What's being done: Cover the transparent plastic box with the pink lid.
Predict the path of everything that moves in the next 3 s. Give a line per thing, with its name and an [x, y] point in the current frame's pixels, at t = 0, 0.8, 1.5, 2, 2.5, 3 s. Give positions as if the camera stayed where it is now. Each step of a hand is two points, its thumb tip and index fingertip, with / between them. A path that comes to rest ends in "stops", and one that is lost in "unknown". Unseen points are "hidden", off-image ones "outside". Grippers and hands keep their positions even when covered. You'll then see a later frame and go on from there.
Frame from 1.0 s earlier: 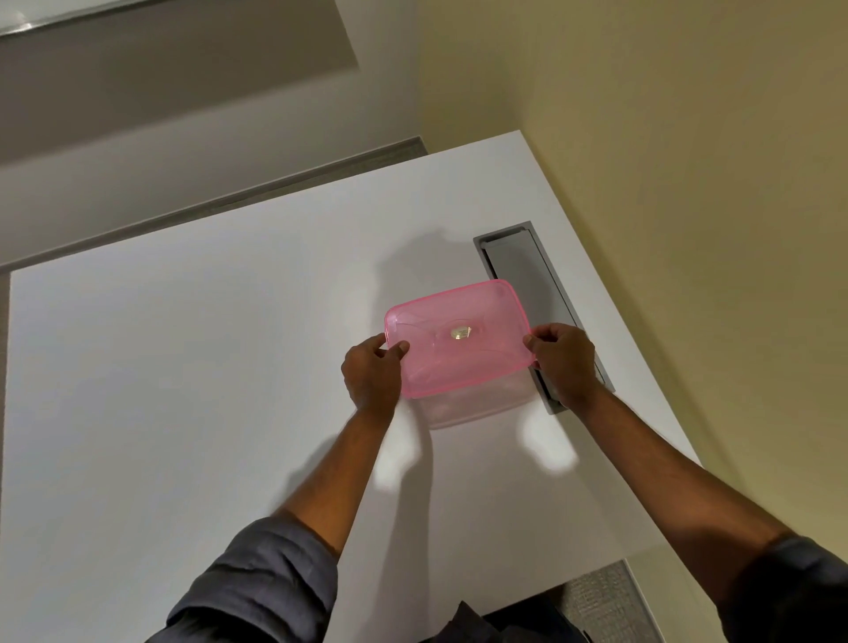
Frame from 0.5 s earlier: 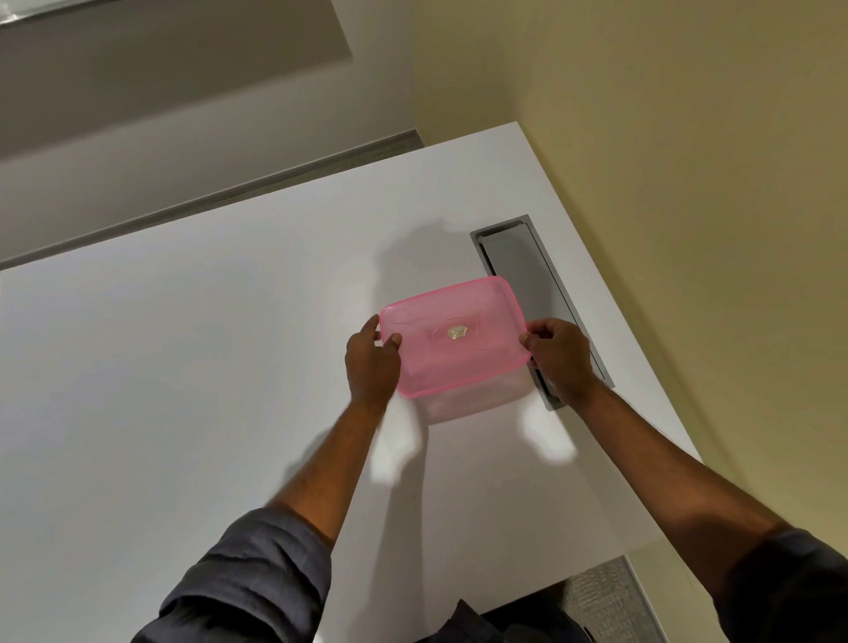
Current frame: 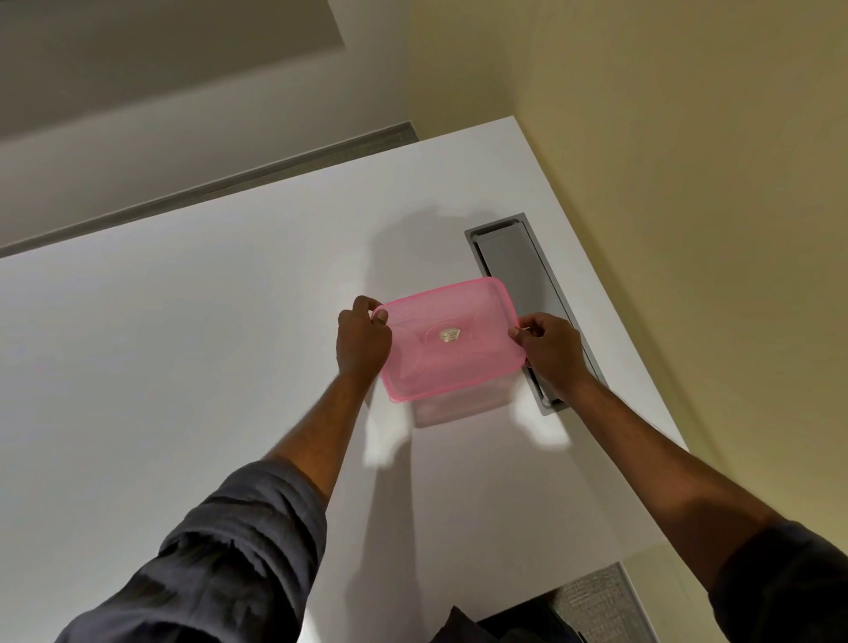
left hand: [374, 315]/[376, 313] [370, 316]/[377, 316] [358, 293]/[368, 318] [363, 298]/[362, 327] [370, 342]/[384, 378] [372, 340]/[380, 372]
right hand: [513, 331]/[516, 330] [483, 265]/[496, 284] [508, 280]/[502, 285] [490, 256]/[503, 275] [505, 304]/[518, 338] [506, 303]/[519, 332]

